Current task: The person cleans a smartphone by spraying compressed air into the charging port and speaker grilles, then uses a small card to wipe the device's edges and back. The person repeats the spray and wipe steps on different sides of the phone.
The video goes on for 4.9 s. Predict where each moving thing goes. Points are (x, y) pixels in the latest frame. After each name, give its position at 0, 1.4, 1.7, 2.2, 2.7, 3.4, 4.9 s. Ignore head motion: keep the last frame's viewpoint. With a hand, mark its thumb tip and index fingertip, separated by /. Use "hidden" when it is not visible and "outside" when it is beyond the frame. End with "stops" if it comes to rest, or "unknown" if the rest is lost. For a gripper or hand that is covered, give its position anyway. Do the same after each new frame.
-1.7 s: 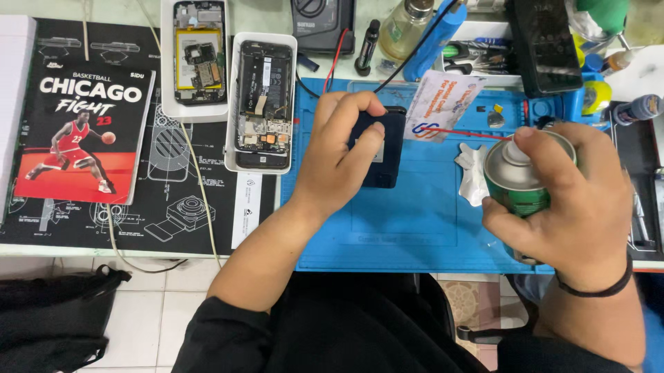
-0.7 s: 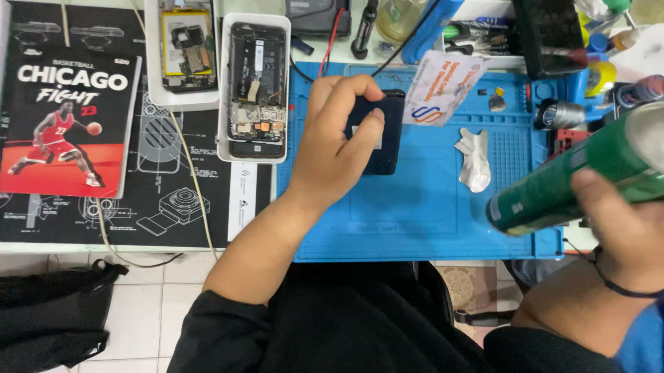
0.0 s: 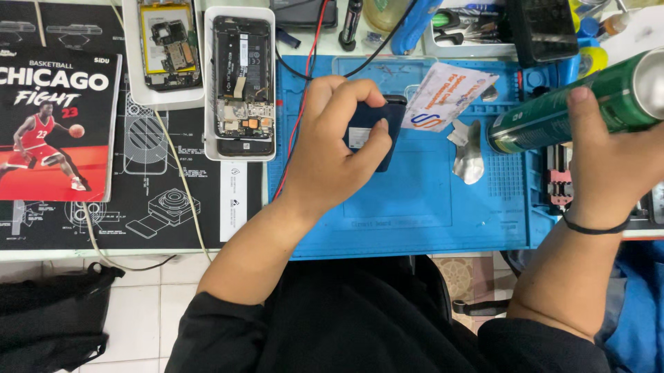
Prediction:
dark blue smartphone: (373, 133) (398, 146) (394, 148) (386, 157) (386, 154) (384, 155) (352, 136)
green spray can with red straw: (576, 108) (549, 112) stops
white printed plastic card: (446, 97) (463, 137) (459, 148) (453, 161) (447, 163) (438, 171) (428, 152)
left hand: (383, 127)/(378, 100) (430, 150)/(405, 138) (419, 155)/(405, 135) (426, 167)/(401, 152) (411, 169)/(401, 146) (407, 173)/(399, 149) (380, 139)/(358, 123)
right hand: (585, 115)/(617, 92) (425, 150)/(433, 145) (423, 156)/(431, 147) (415, 167)/(423, 160) (413, 167)/(416, 162) (404, 169)/(418, 162) (398, 160)/(398, 154)

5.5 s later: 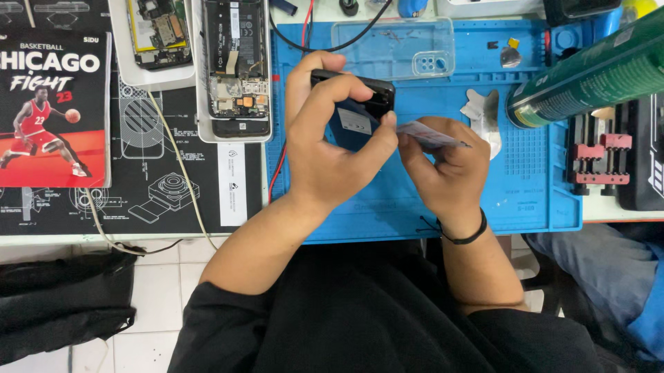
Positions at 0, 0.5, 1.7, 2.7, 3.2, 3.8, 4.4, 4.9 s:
dark blue smartphone: (355, 114) (359, 117) (350, 112) (349, 92) (349, 93) (363, 87) (379, 106) (390, 116)
green spray can with red straw: (591, 78) (591, 78) (611, 76) (487, 178) (500, 171) (603, 77) (603, 91) (603, 91)
white printed plastic card: (431, 135) (428, 141) (396, 83) (407, 62) (405, 66) (422, 84) (440, 121) (450, 131)
left hand: (386, 119)/(363, 98) (390, 125)/(369, 103) (382, 45)/(335, 74) (398, 18)/(351, 32) (397, 26)/(352, 38) (424, 46)/(367, 62) (447, 91)/(397, 93) (441, 110)/(401, 108)
right hand: (404, 136)/(411, 128) (401, 144)/(408, 137) (634, 53)/outside (465, 151)/(471, 72) (485, 153)/(513, 67) (637, 65)/(646, 49) (414, 138)/(426, 112) (411, 141)/(416, 129)

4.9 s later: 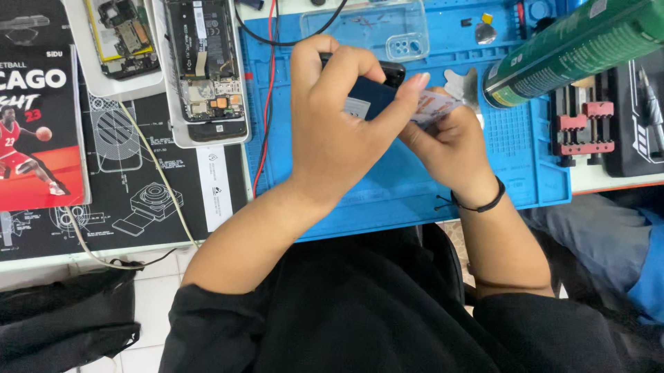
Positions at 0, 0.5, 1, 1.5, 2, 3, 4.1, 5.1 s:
white printed plastic card: (433, 107) (432, 115) (433, 124) (432, 125) (427, 126) (422, 133) (421, 137) (403, 147)
left hand: (417, 84)/(376, 86) (400, 97)/(379, 83) (401, 103)/(380, 84) (399, 99)/(378, 81) (388, 108)/(376, 81) (392, 113)/(380, 86) (382, 131)/(378, 94) (375, 134)/(381, 94)
right hand: (394, 121)/(398, 108) (396, 128)/(401, 113) (392, 136)/(396, 120) (388, 133)/(393, 117) (390, 135)/(395, 121) (386, 138)/(394, 129) (391, 140)/(393, 131) (381, 145)/(387, 139)

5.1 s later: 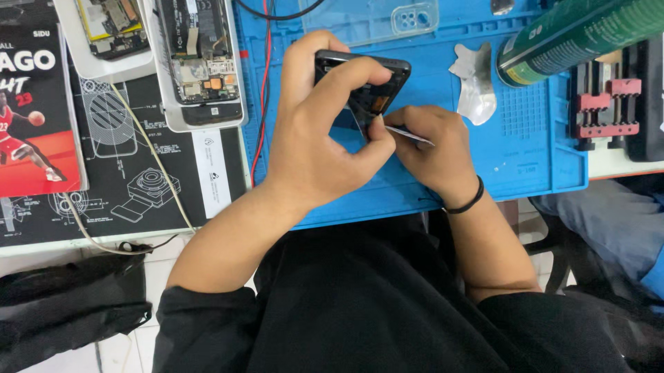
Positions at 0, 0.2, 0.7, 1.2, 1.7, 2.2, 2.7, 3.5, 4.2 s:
white printed plastic card: (408, 135) (412, 129) (430, 118) (425, 125) (413, 132) (409, 141) (415, 134) (415, 131) (405, 140)
right hand: (384, 133)/(390, 127) (388, 132)/(391, 127) (399, 122)/(402, 115) (392, 133)/(396, 125) (386, 133)/(393, 127) (384, 136)/(392, 131) (386, 136)/(393, 129) (385, 139)/(393, 132) (379, 137)/(390, 136)

